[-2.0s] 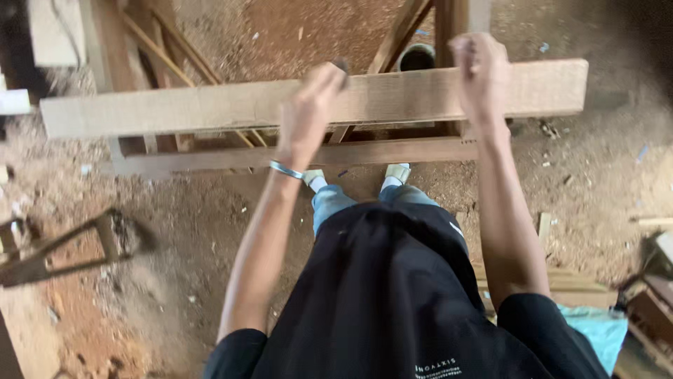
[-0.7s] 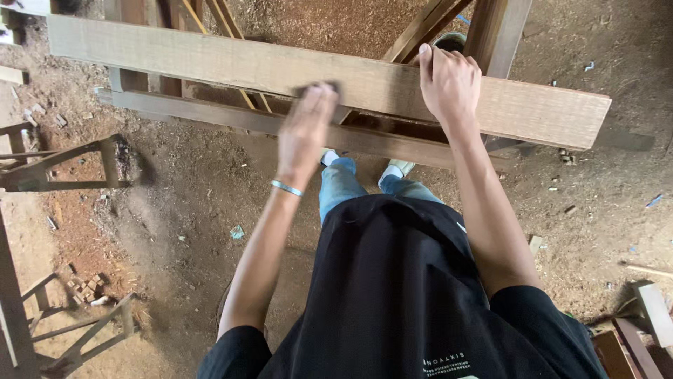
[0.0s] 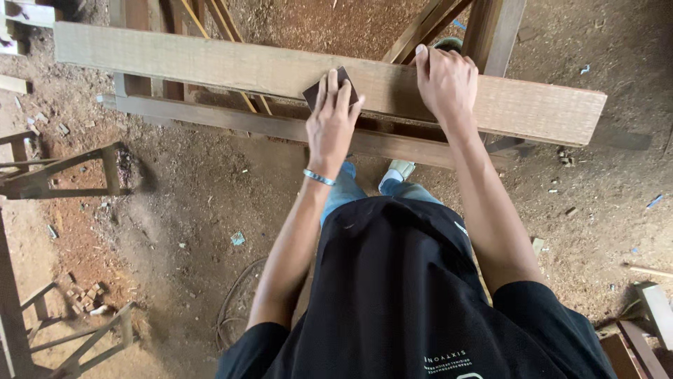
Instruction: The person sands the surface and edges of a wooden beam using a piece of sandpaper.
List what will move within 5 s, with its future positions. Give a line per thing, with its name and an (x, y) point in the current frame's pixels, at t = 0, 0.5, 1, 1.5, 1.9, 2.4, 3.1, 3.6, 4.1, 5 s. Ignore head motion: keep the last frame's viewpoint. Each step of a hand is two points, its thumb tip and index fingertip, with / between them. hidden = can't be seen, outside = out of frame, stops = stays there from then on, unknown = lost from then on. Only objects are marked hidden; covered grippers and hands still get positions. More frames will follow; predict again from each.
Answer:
dark brown sandpaper piece: (331, 93) (327, 93) (324, 95) (323, 97) (323, 97) (322, 97) (322, 97) (322, 98) (316, 95) (308, 104)
left hand: (358, 98)/(344, 81) (348, 104)/(341, 78) (346, 107)/(338, 80) (343, 109)/(336, 79) (342, 110)/(336, 79) (343, 111)/(336, 80) (345, 112)/(337, 81) (344, 113)/(337, 82) (343, 118)/(335, 86) (317, 122)/(327, 98)
right hand: (421, 46)/(428, 68) (416, 51)/(423, 72) (413, 53)/(418, 73) (411, 54)/(417, 75) (411, 54)/(417, 74) (411, 54)/(417, 74) (413, 53)/(418, 74) (412, 53)/(417, 72) (409, 58)/(417, 78) (400, 61)/(416, 69)

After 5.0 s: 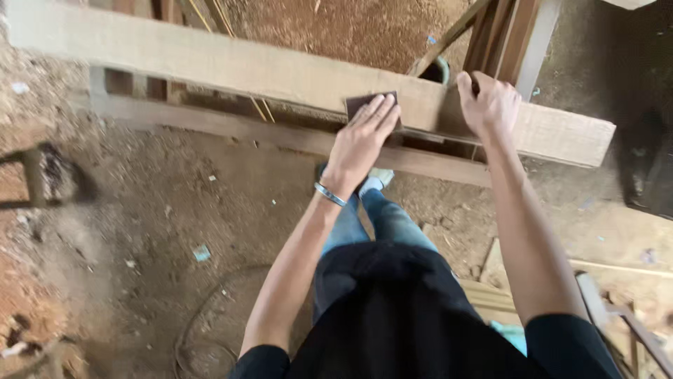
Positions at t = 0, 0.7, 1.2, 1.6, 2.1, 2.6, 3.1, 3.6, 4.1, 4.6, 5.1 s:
dark brown sandpaper piece: (373, 112) (375, 110) (379, 106) (389, 125) (408, 129) (394, 113) (386, 116) (392, 122) (409, 127) (404, 131) (409, 133)
left hand: (382, 131)/(397, 106) (384, 122)/(398, 101) (377, 122)/(403, 99) (398, 141)/(413, 119) (417, 144)/(431, 125) (405, 125)/(414, 107) (396, 128)/(409, 113) (401, 134)/(414, 122) (417, 140)/(427, 123) (412, 146)/(423, 124) (404, 146)/(425, 123)
right hand: (463, 72)/(470, 80) (463, 69)/(464, 87) (459, 78)/(458, 92) (465, 82)/(464, 97) (467, 83)/(466, 99) (464, 81)/(462, 98) (465, 83)/(462, 97) (461, 81)/(458, 98) (459, 78)/(457, 95) (461, 78)/(458, 94) (461, 83)/(459, 100)

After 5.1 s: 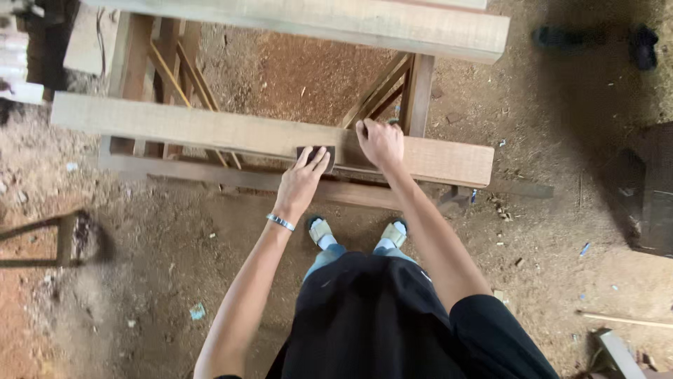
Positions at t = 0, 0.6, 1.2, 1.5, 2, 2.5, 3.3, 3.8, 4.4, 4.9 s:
dark brown sandpaper piece: (316, 159) (312, 144) (333, 154) (310, 133) (309, 136) (315, 134) (281, 139) (271, 140) (316, 142) (342, 142)
left hand: (313, 169)/(327, 150) (321, 157)/(320, 142) (337, 166)/(346, 151) (322, 147)/(324, 132) (317, 147)/(322, 130) (321, 147)/(323, 132) (295, 148)/(295, 133) (285, 150)/(283, 140) (330, 155)/(328, 139) (356, 157)/(351, 138)
right hand: (358, 120)/(366, 135) (357, 120)/(364, 131) (357, 119)/(366, 130) (359, 113)/(368, 134) (356, 110)/(356, 125) (355, 106)/(367, 134) (357, 108)/(362, 135) (356, 112)/(364, 135) (357, 114)/(360, 127) (382, 166)/(400, 126)

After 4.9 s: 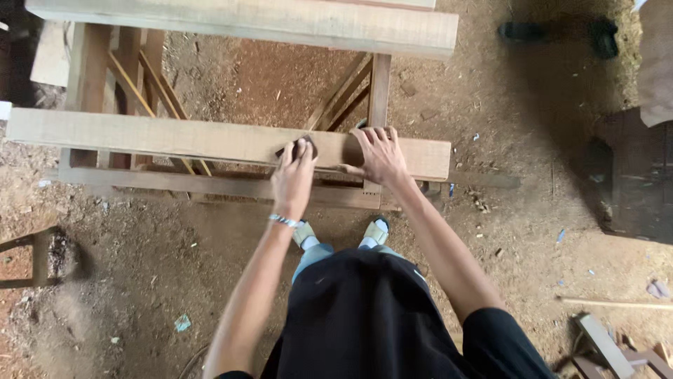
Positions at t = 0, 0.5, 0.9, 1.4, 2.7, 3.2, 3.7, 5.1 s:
dark brown sandpaper piece: (298, 149) (290, 151) (310, 174) (317, 176) (286, 172) (290, 164) (295, 154) (281, 132)
left hand: (312, 163)/(307, 145) (305, 160)/(301, 148) (314, 188)/(321, 169) (323, 189)/(331, 169) (288, 183)/(299, 165) (289, 180)/(300, 164) (301, 170)/(308, 152) (297, 144)/(293, 126)
right hand: (340, 170)/(357, 130) (341, 179)/(351, 130) (344, 177)/(355, 131) (347, 177)/(357, 132) (327, 177)/(338, 130) (332, 177)/(340, 132) (325, 176)/(336, 129) (312, 163)/(320, 118)

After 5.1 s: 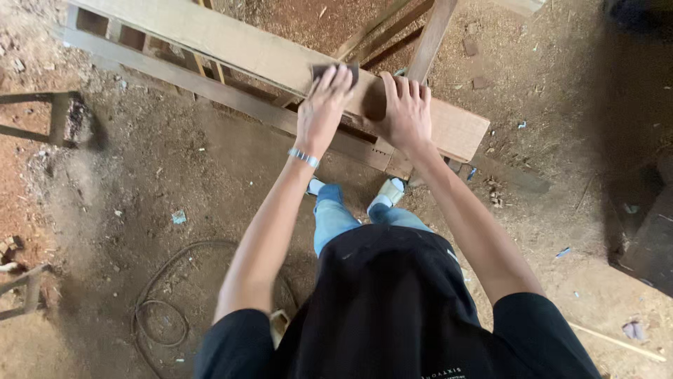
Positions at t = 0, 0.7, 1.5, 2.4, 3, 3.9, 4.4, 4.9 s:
dark brown sandpaper piece: (335, 75) (347, 104) (337, 73) (351, 95) (316, 82) (331, 106) (319, 105) (308, 109)
left hand: (350, 94)/(352, 71) (360, 114)/(362, 94) (346, 90)/(351, 67) (365, 105)/(370, 91) (330, 101)/(330, 82) (334, 136)/(340, 114) (292, 121)/(306, 77) (291, 115)/(289, 53)
right hand: (359, 120)/(386, 69) (363, 122)/(394, 72) (368, 124)/(392, 74) (373, 124)/(398, 72) (368, 123)/(400, 73) (330, 102)/(347, 78) (315, 109)/(337, 81) (285, 115)/(330, 89)

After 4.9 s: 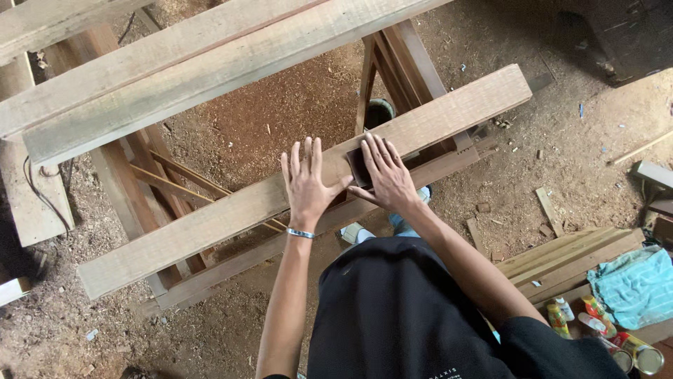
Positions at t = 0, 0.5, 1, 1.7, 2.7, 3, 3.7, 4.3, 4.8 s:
dark brown sandpaper piece: (363, 166) (360, 157) (368, 148) (364, 144) (421, 137) (387, 136) (446, 141) (437, 141) (521, 123)
left hand: (348, 183)/(318, 141) (329, 166)/(321, 142) (326, 159)/(319, 140) (323, 154)/(318, 141) (323, 157)/(319, 147) (326, 161)/(323, 152) (346, 146)/(341, 154) (351, 145)/(346, 158) (470, 135)/(449, 108)
right hand: (349, 185)/(368, 139) (343, 174)/(359, 130) (348, 163)/(350, 137) (362, 163)/(346, 150) (422, 150)/(405, 144) (396, 149)/(386, 141) (430, 159)/(429, 140) (436, 159)/(426, 147) (526, 120)/(515, 123)

